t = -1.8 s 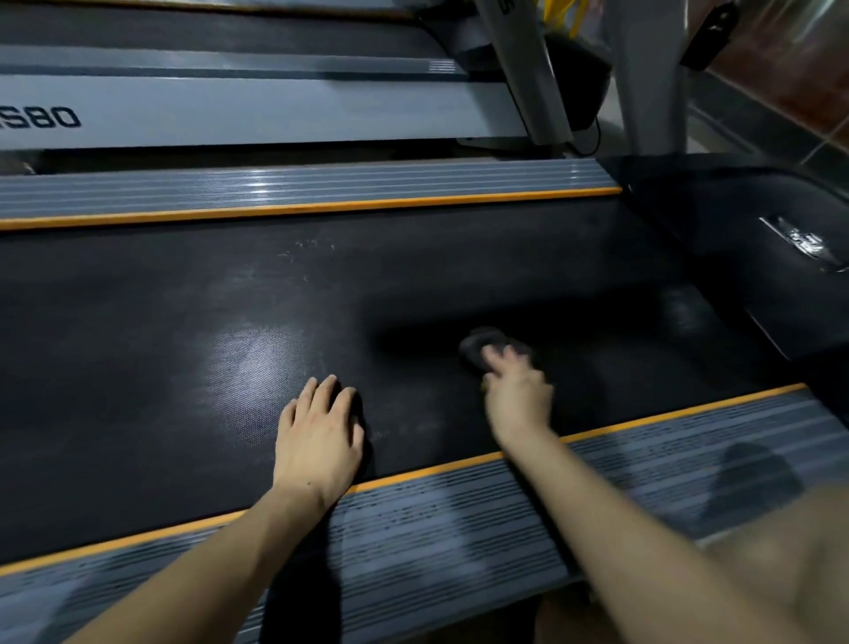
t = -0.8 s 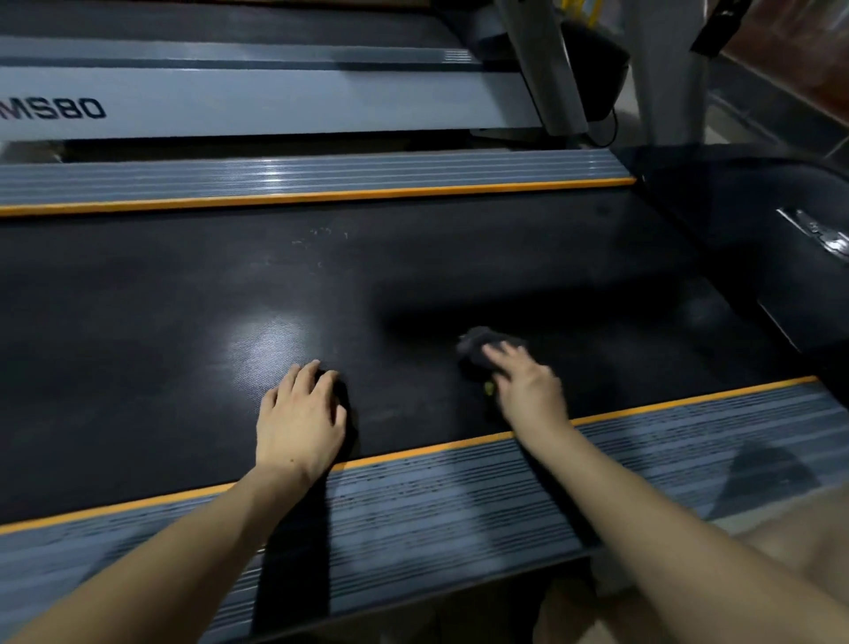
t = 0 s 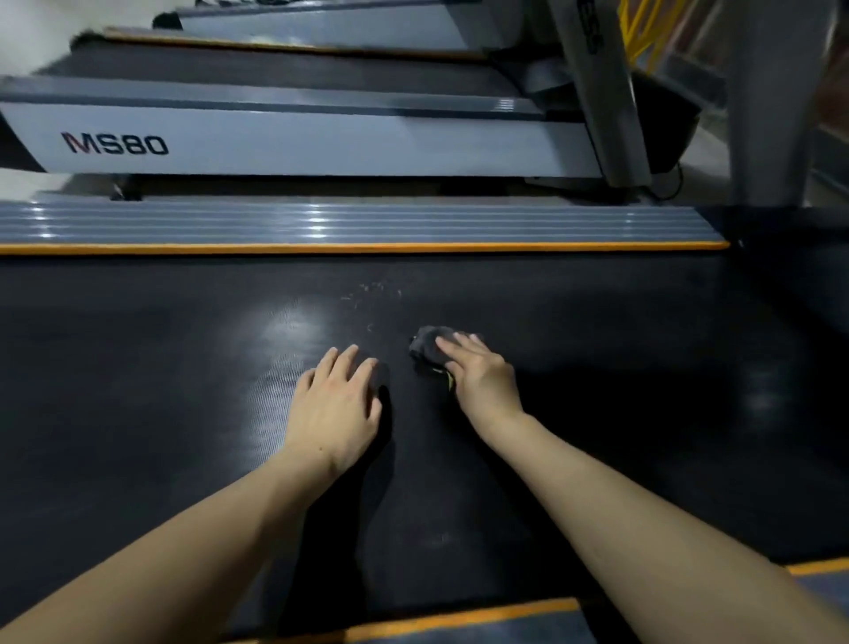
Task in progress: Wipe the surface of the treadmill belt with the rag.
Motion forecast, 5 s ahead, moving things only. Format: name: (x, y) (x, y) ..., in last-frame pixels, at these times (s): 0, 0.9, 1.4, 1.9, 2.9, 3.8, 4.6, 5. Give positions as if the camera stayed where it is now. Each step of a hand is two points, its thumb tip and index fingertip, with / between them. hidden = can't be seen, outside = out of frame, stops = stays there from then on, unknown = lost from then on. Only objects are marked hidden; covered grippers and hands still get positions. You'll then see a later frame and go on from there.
dark grey and green rag: (432, 348) (292, 263) (352, 257) (382, 259) (302, 268) (273, 300) (389, 304) (263, 340)
left hand: (374, 391)/(374, 362) (270, 312)/(268, 296) (248, 310)/(246, 300) (245, 312)/(244, 303) (243, 328)/(237, 316) (237, 342)/(230, 330) (224, 360)/(217, 344) (223, 361)/(217, 342)
right hand: (453, 370)/(442, 346) (305, 270)/(293, 259) (364, 263)/(357, 250) (393, 274)/(385, 257) (317, 276)/(308, 266) (291, 312)/(274, 295) (397, 318)/(391, 299) (279, 364)/(265, 343)

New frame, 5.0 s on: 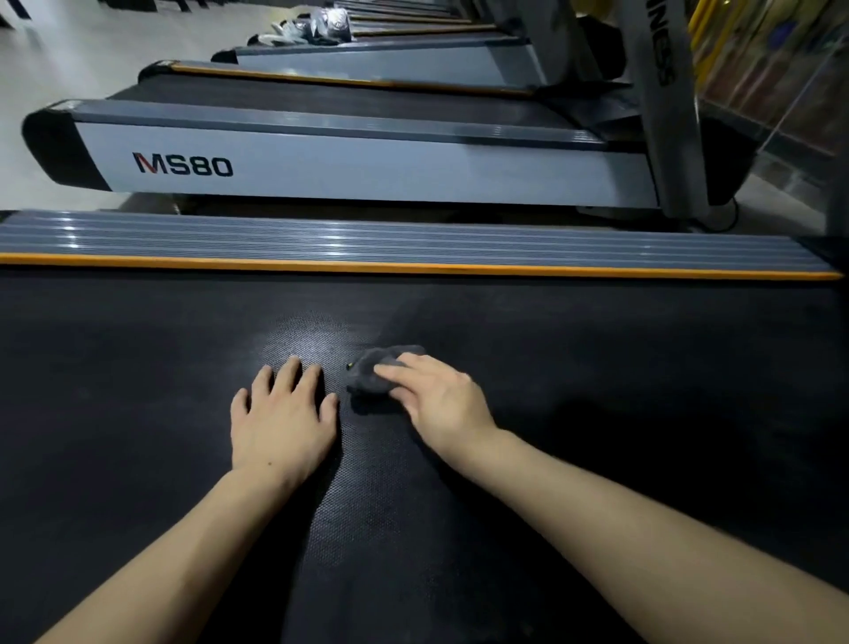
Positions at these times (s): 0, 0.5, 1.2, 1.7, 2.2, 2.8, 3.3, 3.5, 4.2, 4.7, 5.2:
dark grey and green rag: (377, 372) (465, 420) (454, 359) (415, 367) (376, 391) (332, 320) (319, 317) (326, 296) (304, 419) (416, 399) (484, 384)
left hand: (330, 394)/(318, 373) (359, 385)/(350, 370) (362, 390)/(352, 363) (346, 399)/(338, 373) (313, 399)/(311, 373) (268, 393)/(268, 370) (261, 380)/(266, 368) (258, 382)/(262, 369) (257, 435)/(266, 412) (336, 545)/(333, 494) (408, 469)/(403, 434)
right hand: (393, 400)/(379, 375) (489, 454)/(473, 422) (475, 367)/(464, 349) (434, 372)/(419, 351) (401, 393)/(385, 372) (344, 324)/(331, 305) (338, 319)/(323, 303) (339, 302)/(328, 287) (331, 434)/(315, 412) (434, 411)/(421, 386) (504, 396)/(488, 372)

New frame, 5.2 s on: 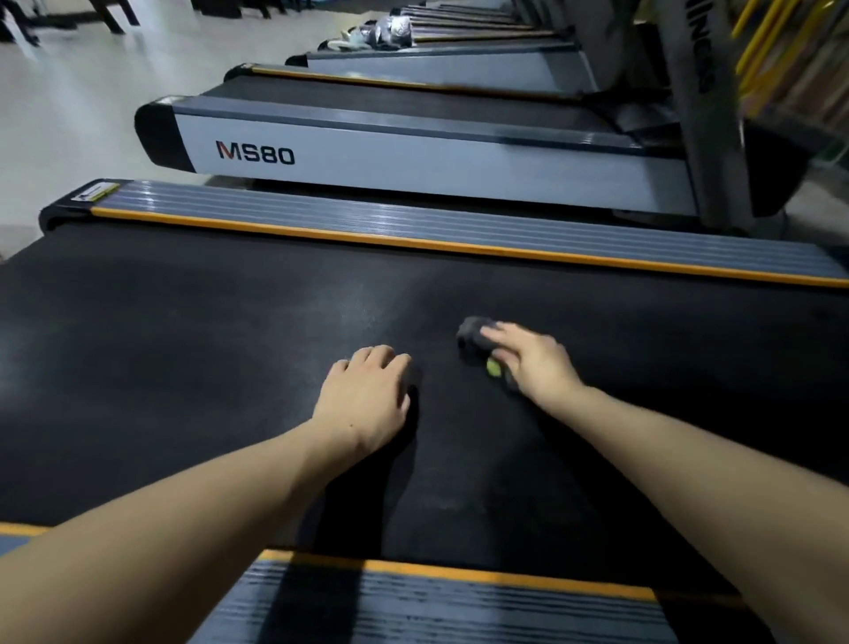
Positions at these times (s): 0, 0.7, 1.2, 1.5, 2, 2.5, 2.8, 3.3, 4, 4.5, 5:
dark grey and green rag: (478, 339) (494, 331) (489, 371) (472, 515) (443, 480) (419, 403) (389, 483) (356, 511) (307, 439) (293, 488) (304, 429)
left hand: (404, 386)/(405, 363) (414, 387)/(420, 364) (391, 455)/(395, 426) (371, 493)/(373, 464) (315, 488)/(316, 465) (301, 484)/(303, 448) (290, 474)/(288, 444) (242, 472)/(252, 441) (229, 462)/(233, 436) (229, 457)/(239, 433) (237, 456)/(245, 434)
right hand: (494, 350)/(482, 329) (508, 344)/(498, 323) (508, 385)/(497, 360) (507, 540)/(479, 512) (474, 493)/(449, 467) (440, 413)/(422, 390) (425, 484)/(396, 466) (391, 511)/(360, 496) (343, 429)/(315, 417) (328, 487)/(296, 475) (330, 438)/(309, 416)

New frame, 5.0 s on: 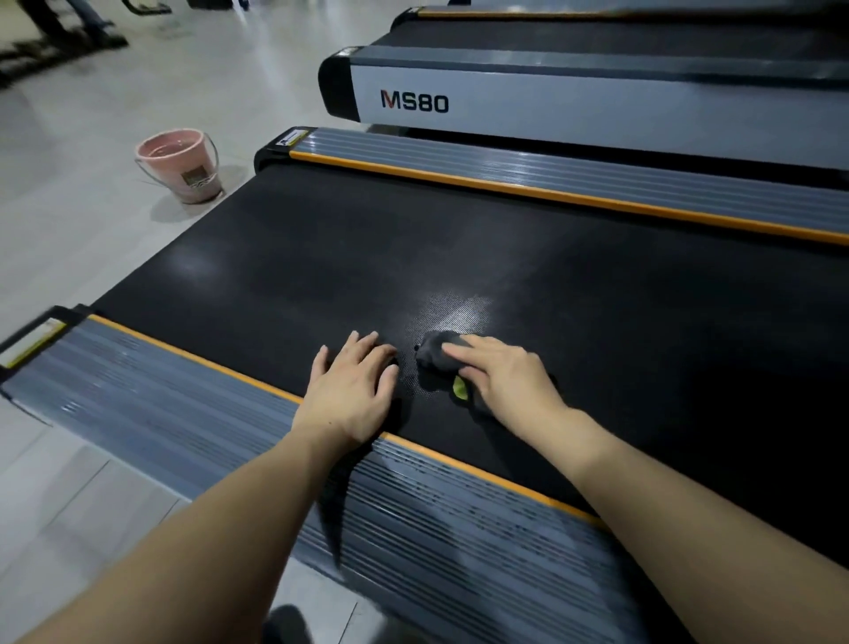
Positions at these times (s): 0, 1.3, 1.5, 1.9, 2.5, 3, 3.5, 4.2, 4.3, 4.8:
dark grey and green rag: (442, 355) (441, 291) (450, 270) (452, 277) (479, 208) (450, 201) (483, 200) (453, 187) (401, 190) (473, 196)
left hand: (389, 363)/(394, 349) (374, 298)/(382, 286) (378, 291)/(385, 277) (383, 301)/(388, 289) (396, 228)/(401, 222) (398, 224)/(409, 217) (391, 228)/(393, 219) stops
right hand: (462, 367)/(447, 345) (457, 309)/(452, 285) (464, 282)/(458, 263) (466, 287)/(459, 269) (492, 217)/(487, 203) (456, 209)/(456, 199) (486, 208)/(486, 203) (454, 195)/(452, 194) (408, 199)/(404, 194) (475, 200)/(476, 200)

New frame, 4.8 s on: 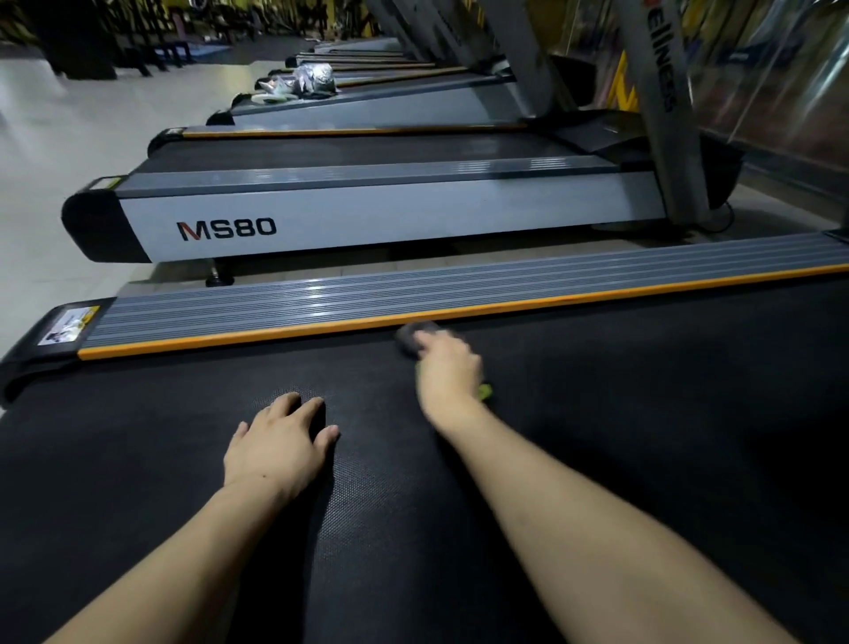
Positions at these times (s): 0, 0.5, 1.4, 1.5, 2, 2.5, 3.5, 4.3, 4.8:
dark grey and green rag: (417, 340) (488, 335) (331, 396) (387, 382) (331, 409) (379, 401) (507, 399) (452, 398) (477, 338)
left hand: (334, 418)/(323, 397) (335, 421)/(321, 399) (325, 444)/(314, 416) (325, 442)/(314, 414) (312, 456)/(301, 434) (304, 487)/(297, 458) (311, 513)/(299, 476) (382, 449)/(376, 421) (407, 441)/(395, 410)
right hand: (424, 345)/(419, 342) (494, 341)/(488, 339) (349, 411)/(335, 390) (406, 396)/(393, 375) (346, 423)/(335, 401) (392, 418)/(382, 399) (524, 417)/(516, 396) (471, 414)/(460, 391) (491, 346)/(480, 331)

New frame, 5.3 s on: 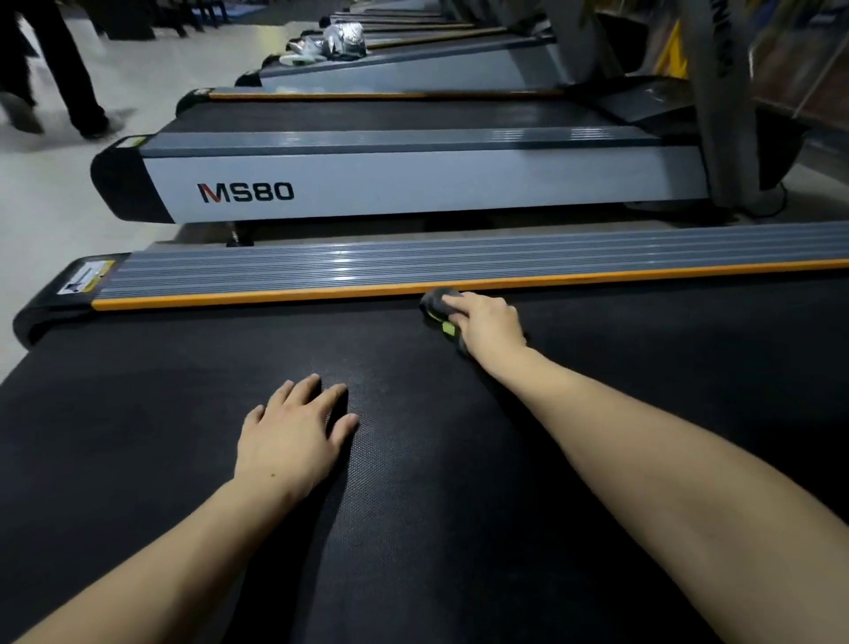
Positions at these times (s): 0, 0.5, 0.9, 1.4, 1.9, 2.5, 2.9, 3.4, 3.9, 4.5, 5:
dark grey and green rag: (440, 308) (407, 348) (370, 411) (351, 358) (322, 313) (297, 328) (291, 511) (338, 535) (433, 524) (426, 598) (373, 570)
left hand: (354, 409)/(344, 383) (317, 410)/(308, 383) (306, 411)/(298, 380) (274, 409)/(267, 378) (264, 408)/(259, 376) (242, 438)/(242, 403) (234, 446)/(235, 411) (268, 521)/(272, 473) (342, 513)/(342, 466) (330, 615)/(330, 543) (292, 629)/(288, 561)
right hand: (452, 311)/(443, 296) (426, 355)/(414, 335) (393, 435)/(373, 391) (367, 371)/(358, 341) (336, 317)/(333, 297) (310, 334)/(305, 308) (326, 522)/(303, 483) (374, 558)/(351, 511) (471, 547)/(449, 497) (465, 628)/(439, 564) (405, 587)/(388, 529)

